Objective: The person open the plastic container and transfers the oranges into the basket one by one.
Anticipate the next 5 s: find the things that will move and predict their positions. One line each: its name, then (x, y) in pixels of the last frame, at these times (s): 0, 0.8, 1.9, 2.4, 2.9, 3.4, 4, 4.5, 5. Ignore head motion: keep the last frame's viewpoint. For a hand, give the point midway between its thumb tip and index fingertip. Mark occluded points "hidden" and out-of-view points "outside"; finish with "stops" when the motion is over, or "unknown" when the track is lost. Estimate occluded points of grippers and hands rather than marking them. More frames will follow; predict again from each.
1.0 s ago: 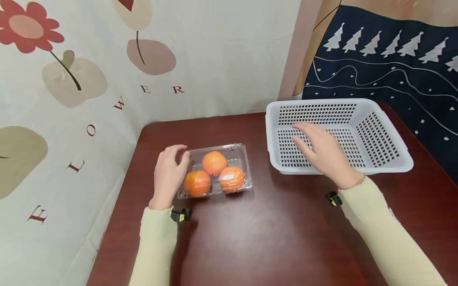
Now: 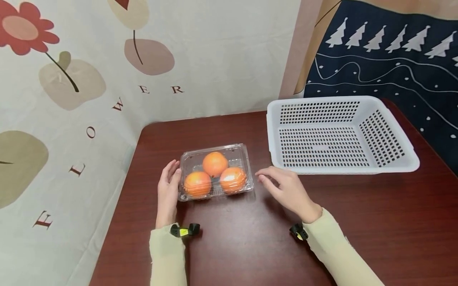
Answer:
clear plastic clamshell container: (216, 172) (221, 167) (225, 159) (225, 159) (224, 157) (224, 155) stops
left hand: (170, 165) (177, 159) (185, 159) (187, 164) (190, 164) (192, 164) (189, 164) stops
right hand: (252, 177) (245, 174) (245, 164) (246, 162) (245, 161) (244, 157) (244, 157) unknown

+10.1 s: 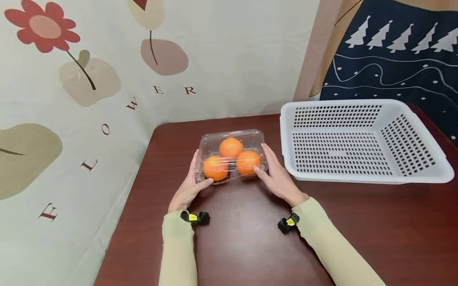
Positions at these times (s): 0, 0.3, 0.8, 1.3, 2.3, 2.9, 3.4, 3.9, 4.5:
clear plastic clamshell container: (231, 156) (231, 157) (231, 157) (233, 158) (231, 162) (229, 163) stops
left hand: (198, 165) (197, 166) (196, 165) (192, 160) (191, 156) (191, 156) (190, 157) (189, 163) (191, 162)
right hand: (254, 154) (254, 155) (255, 155) (256, 157) (255, 157) (254, 158) (253, 159) (254, 160) (256, 168)

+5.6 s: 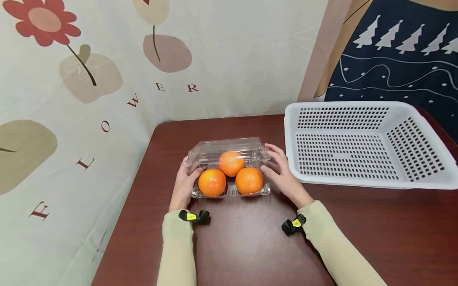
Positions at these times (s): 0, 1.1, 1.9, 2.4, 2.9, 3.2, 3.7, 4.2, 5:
clear plastic clamshell container: (230, 168) (231, 170) (230, 168) (229, 167) (229, 168) (230, 168) (230, 165) (230, 161) (230, 158)

